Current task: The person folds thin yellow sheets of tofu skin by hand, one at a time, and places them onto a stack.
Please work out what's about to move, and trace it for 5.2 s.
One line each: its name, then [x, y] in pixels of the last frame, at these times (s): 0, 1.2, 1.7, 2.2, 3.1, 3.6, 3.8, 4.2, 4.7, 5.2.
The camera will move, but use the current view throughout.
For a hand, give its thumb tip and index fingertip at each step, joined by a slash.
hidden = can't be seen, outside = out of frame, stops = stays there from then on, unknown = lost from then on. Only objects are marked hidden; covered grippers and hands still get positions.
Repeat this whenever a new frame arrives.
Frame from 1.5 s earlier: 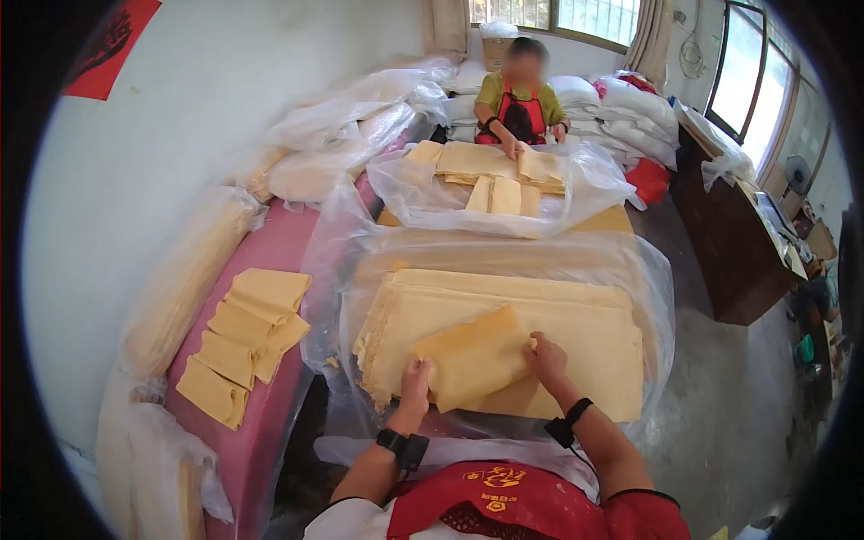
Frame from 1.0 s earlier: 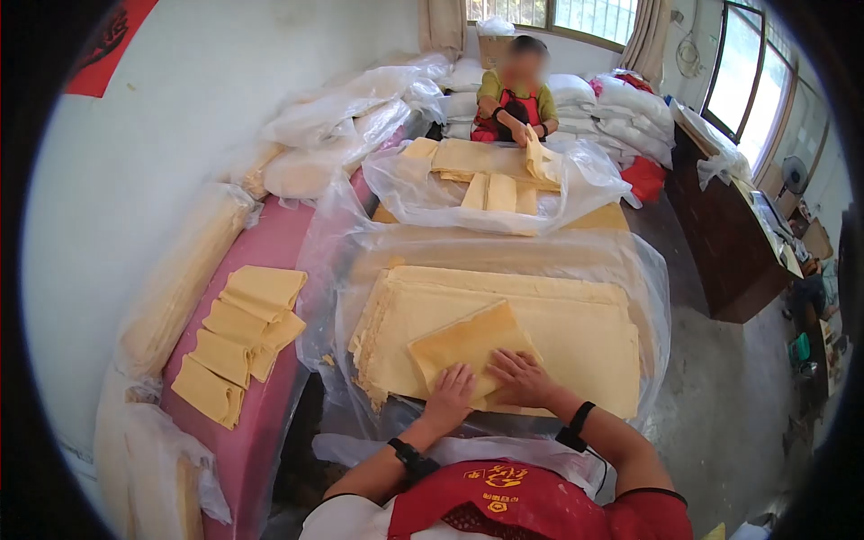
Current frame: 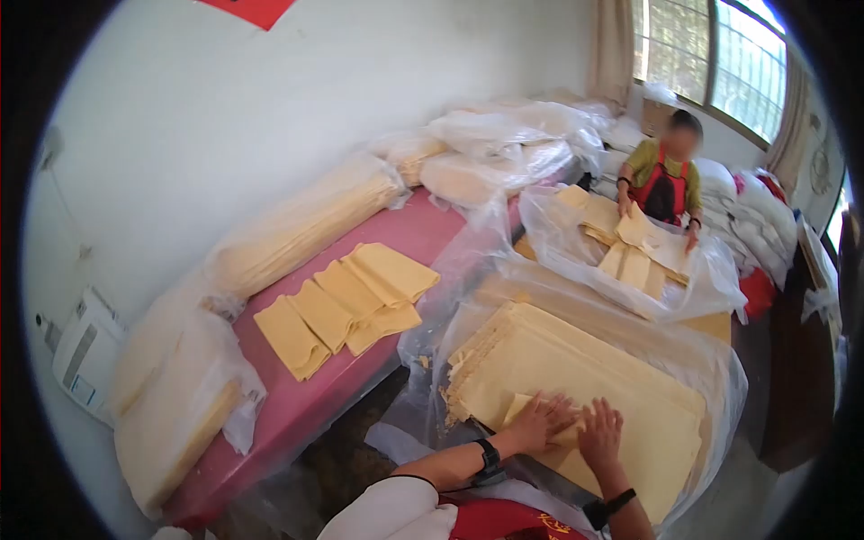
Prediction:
thin yellow tofu skin sheet: [556, 429] [365, 291] stops
thin yellow tofu skin sheet: [594, 385] [580, 413] [590, 420] [580, 419] [711, 465] [793, 469] hidden [640, 415] [587, 412] [605, 404]
left hand: [559, 444]/[571, 411] [476, 392]/[471, 374] [505, 387]/[502, 383] [516, 398]/[514, 374] [572, 447]/[587, 415] [573, 448]/[592, 419] [572, 449]/[594, 421] [565, 410]/[554, 383] [517, 414]/[523, 379] [570, 413]/[580, 395]
right hand: [579, 431]/[588, 410] [568, 460]/[574, 437] [531, 443]/[543, 420] [635, 399]/[629, 393] unknown

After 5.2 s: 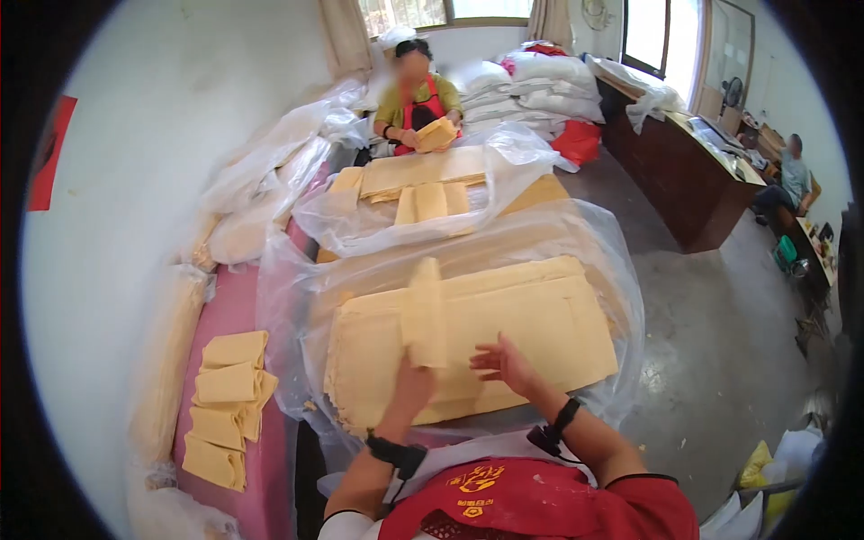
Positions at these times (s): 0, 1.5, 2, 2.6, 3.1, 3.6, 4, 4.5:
thin yellow tofu skin sheet: [466, 331] [448, 354] [437, 351] [425, 344] [431, 385] [431, 378] [417, 389] [323, 411]
left hand: [431, 363]/[427, 343] [455, 423]/[462, 385] [456, 414]/[460, 396] [404, 374]/[414, 370] [412, 414]/[413, 403] [418, 387]/[412, 367] [421, 383]/[410, 366] [322, 414]/[320, 406]
right hand: [502, 336]/[482, 349] [515, 393]/[516, 387] [490, 387]/[480, 380] [459, 375]/[444, 358] [467, 395]/[473, 388] [463, 354]/[468, 348] [448, 378]/[440, 355] [458, 376]/[448, 351]

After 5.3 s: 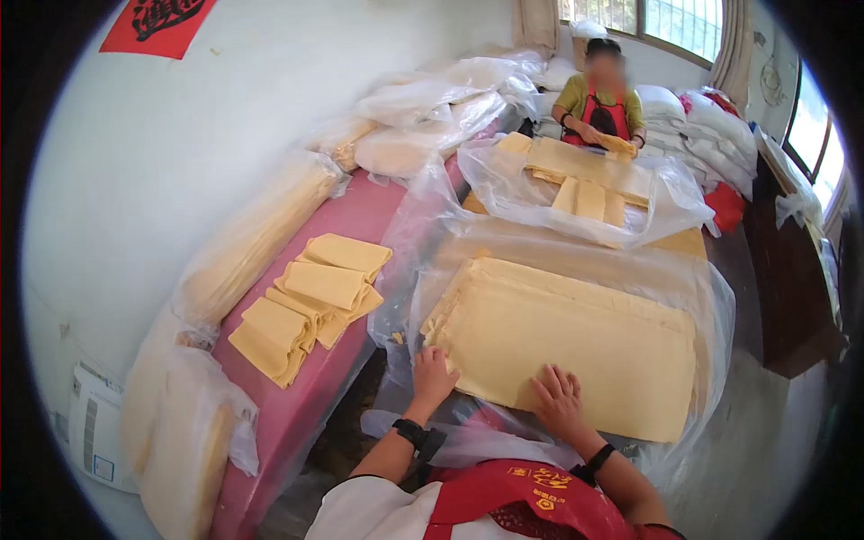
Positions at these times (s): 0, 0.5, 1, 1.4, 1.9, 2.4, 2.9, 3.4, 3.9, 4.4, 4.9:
thin yellow tofu skin sheet: [567, 351] [571, 357] [569, 357] [571, 357] [573, 354] [574, 355] [576, 352] [580, 352] [580, 355] [587, 351] [580, 356]
left hand: [454, 368]/[446, 354] [468, 347]/[463, 348] [466, 342]/[467, 341] [473, 360]/[469, 356] [497, 357]/[485, 346] [501, 360]/[499, 352] [491, 361]/[491, 355] [504, 360]/[509, 351] [492, 347]/[498, 333] [519, 348]/[521, 342] [445, 328]/[440, 325]
right hand: [537, 410]/[536, 381] [520, 403]/[525, 376] [504, 357]/[500, 359] [522, 350]/[516, 351] [526, 346]/[523, 345] [517, 350]/[510, 346] [534, 352]/[531, 350] [546, 349]/[541, 346] [523, 355]/[521, 357] [515, 358]/[519, 353] [541, 352]/[537, 355]

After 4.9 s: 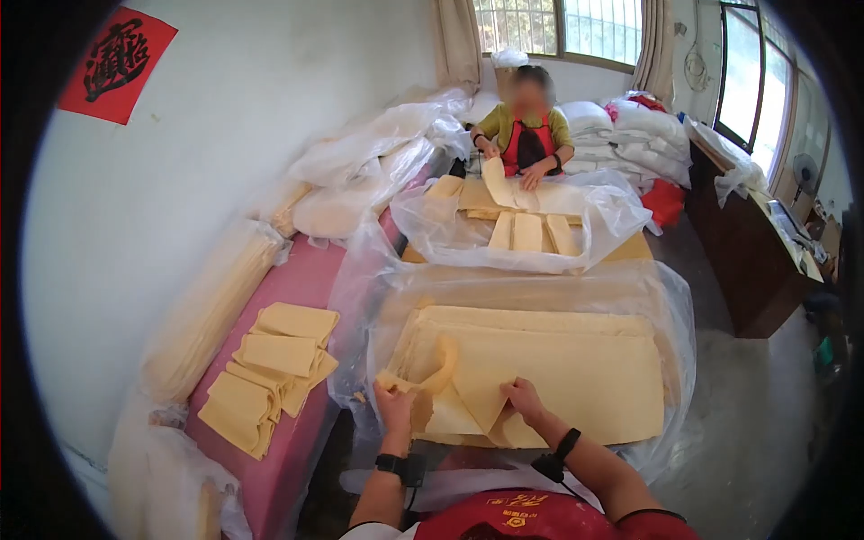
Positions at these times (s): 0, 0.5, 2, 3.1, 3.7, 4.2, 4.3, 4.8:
thin yellow tofu skin sheet: [543, 381] [534, 386] [596, 383] [564, 377] [578, 340] [542, 382] [536, 384] [510, 376]
left hand: [402, 382]/[397, 379] [417, 378]/[418, 372] [494, 410]/[488, 371] [486, 376]/[489, 365] [519, 341]/[509, 314] [415, 381]/[404, 366] [410, 381]/[388, 362] [409, 344]/[405, 334]
right hand: [501, 387]/[498, 391] [492, 386]/[494, 390] [639, 377]/[626, 374] [506, 422]/[500, 411] [608, 390]/[617, 375] [637, 378]/[643, 369] [629, 385]/[635, 379] [588, 407]/[595, 403]

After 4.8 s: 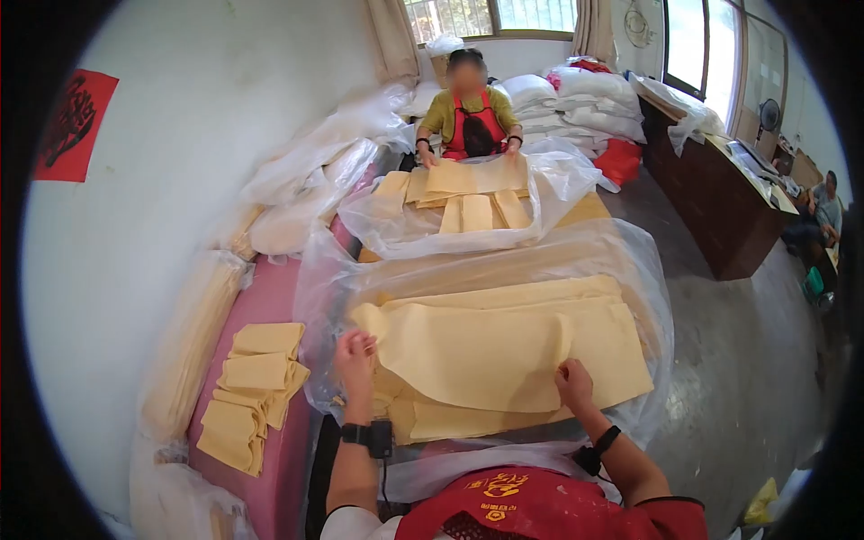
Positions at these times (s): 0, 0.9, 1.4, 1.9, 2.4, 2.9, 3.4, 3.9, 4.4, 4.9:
thin yellow tofu skin sheet: [468, 356] [483, 359] [497, 364] [505, 364] [494, 358] [485, 353] [493, 389] [491, 383] [483, 386] [270, 362]
left hand: [363, 341]/[359, 333] [403, 335]/[406, 327] [499, 421]/[506, 385] [474, 399]/[483, 377] [480, 407]/[478, 393] [460, 384]/[447, 373] [456, 408]/[457, 401] [503, 398]/[500, 369] [468, 380]/[462, 370] [306, 384]/[287, 380]
right hand: [558, 376]/[564, 371] [556, 387]/[552, 384] [559, 383]/[548, 387] [530, 405]/[526, 403] [497, 393]/[493, 390] [513, 382]/[504, 368] [526, 401]/[529, 392] [518, 375]/[519, 364] [521, 384]/[523, 355] [509, 399]/[504, 375]

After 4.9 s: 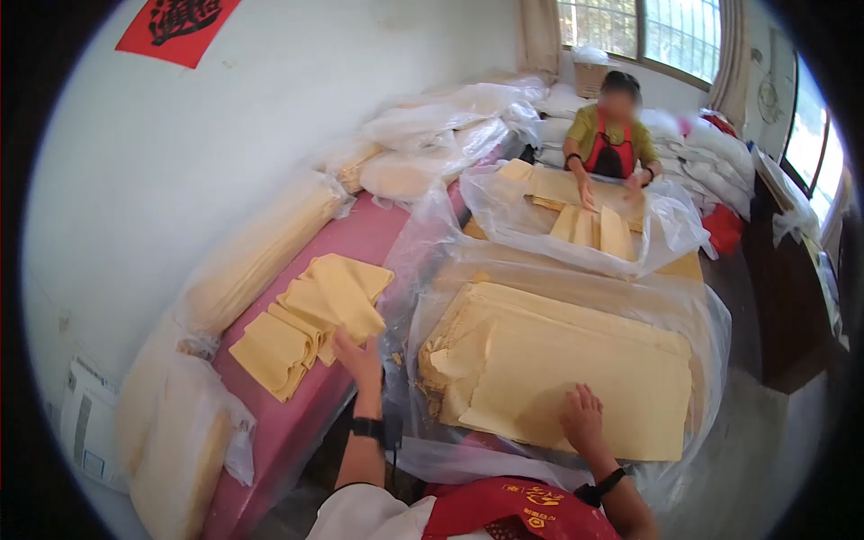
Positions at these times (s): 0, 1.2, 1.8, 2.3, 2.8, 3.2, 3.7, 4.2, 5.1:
thin yellow tofu skin sheet: [574, 378] [587, 389] [579, 381] [686, 387] [693, 395] [753, 404] [826, 387] [702, 368] [622, 378]
left hand: [381, 334]/[362, 323] [501, 370]/[504, 356] [501, 371]/[506, 347] [500, 365]/[501, 340] [572, 397]/[581, 370] [577, 402]/[584, 373] [574, 404]/[583, 376] [549, 381]/[545, 358] [529, 370]/[524, 356]
right hand: [565, 418]/[571, 394] [563, 378]/[566, 377] [509, 364]/[521, 366] [758, 371]/[751, 363] [764, 377]/[764, 360] unknown

